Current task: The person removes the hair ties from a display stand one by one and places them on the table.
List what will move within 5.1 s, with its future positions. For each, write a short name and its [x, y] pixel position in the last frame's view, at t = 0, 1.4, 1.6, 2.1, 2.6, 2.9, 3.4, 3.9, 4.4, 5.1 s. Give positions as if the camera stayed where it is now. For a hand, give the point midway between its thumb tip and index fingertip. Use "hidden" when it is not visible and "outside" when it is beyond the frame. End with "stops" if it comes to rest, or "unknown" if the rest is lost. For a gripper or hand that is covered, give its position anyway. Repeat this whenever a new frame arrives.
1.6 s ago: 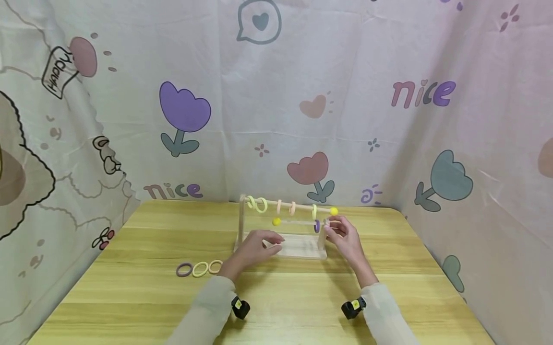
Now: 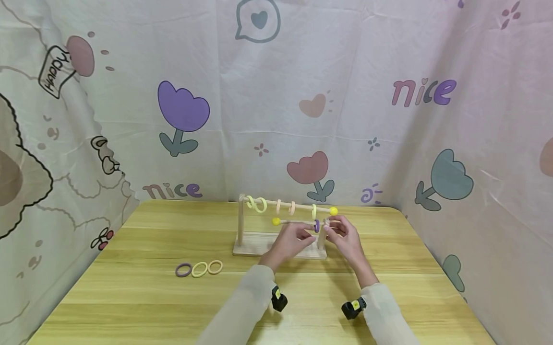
purple hair tie: [317, 226] [309, 224] [306, 223] [297, 224] [288, 223] [283, 223] [277, 222] [269, 224] [263, 233] [250, 247]
left hand: [312, 236] [305, 233] [302, 233] [291, 234] [283, 234] [278, 234] [271, 232] [263, 235] [255, 244] [236, 257]

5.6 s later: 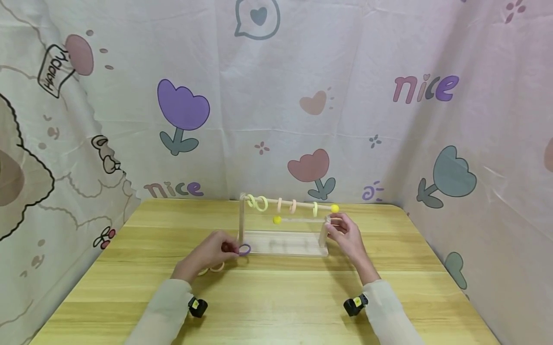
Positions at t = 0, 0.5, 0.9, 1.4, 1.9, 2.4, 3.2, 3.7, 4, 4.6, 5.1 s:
purple hair tie: [245, 249] [239, 258] [236, 263] [233, 264] stops
left hand: [231, 259] [227, 267] [224, 271] [223, 275] [222, 273] [223, 225] [239, 196] stops

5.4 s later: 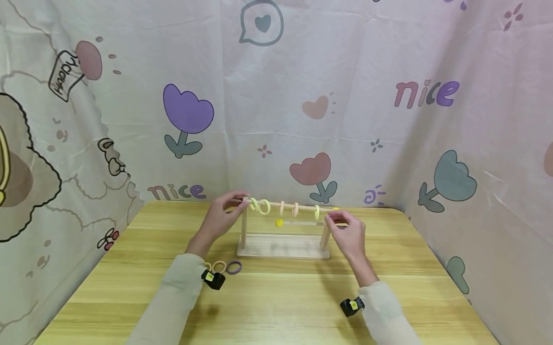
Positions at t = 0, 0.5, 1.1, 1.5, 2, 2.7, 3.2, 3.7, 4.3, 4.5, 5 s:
pale yellow hair tie: [317, 212] [318, 212] [319, 212] [327, 211] [336, 211] [348, 216] [332, 227] [313, 234] [295, 244] [289, 248] [276, 254]
right hand: [323, 217] [315, 215] [317, 215] [328, 212] [339, 211] [350, 214] [333, 224] [313, 232] [294, 241] [287, 244] [273, 252]

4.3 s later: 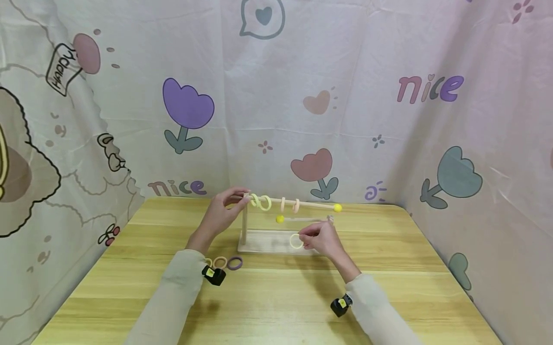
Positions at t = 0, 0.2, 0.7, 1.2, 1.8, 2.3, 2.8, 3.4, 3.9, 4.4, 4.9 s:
pale yellow hair tie: [296, 241] [290, 244] [276, 251] [264, 256] [256, 258] [252, 259] stops
right hand: [295, 238] [287, 241] [274, 248] [261, 254] [253, 257] [250, 258] [248, 260] [248, 261] [252, 257] [270, 234] [294, 210]

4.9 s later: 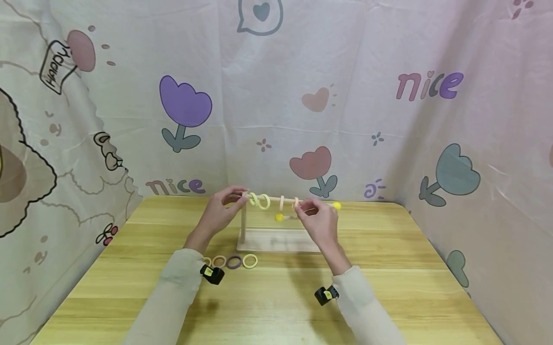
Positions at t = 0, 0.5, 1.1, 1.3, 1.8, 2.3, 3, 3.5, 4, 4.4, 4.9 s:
peach hair tie: [296, 203] [296, 204] [302, 203] [309, 203] [327, 201] [334, 204] [342, 206] [345, 212] [321, 225] [307, 233] [293, 243]
right hand: [293, 209] [295, 203] [298, 204] [306, 202] [327, 200] [335, 201] [345, 204] [348, 210] [322, 223] [305, 232] [291, 242]

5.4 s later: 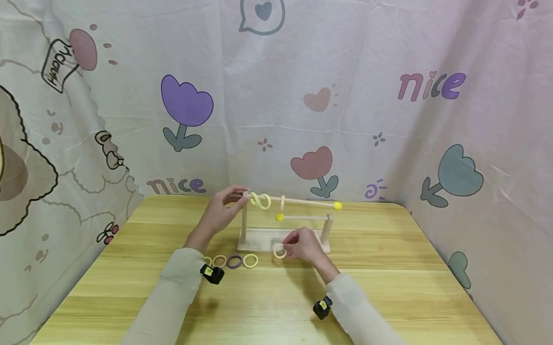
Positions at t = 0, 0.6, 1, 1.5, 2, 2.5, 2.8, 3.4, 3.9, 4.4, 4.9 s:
peach hair tie: [280, 250] [269, 257] [267, 258] stops
peach hair tie: [283, 202] [283, 202] [283, 202] [283, 202] [283, 202] [283, 202] [283, 202] [283, 202] [283, 202] [293, 203] [307, 202]
right hand: [277, 248] [266, 255] [264, 258] [263, 259] [265, 254] [282, 219] [281, 214] [276, 209] [280, 207] [292, 205] [306, 204]

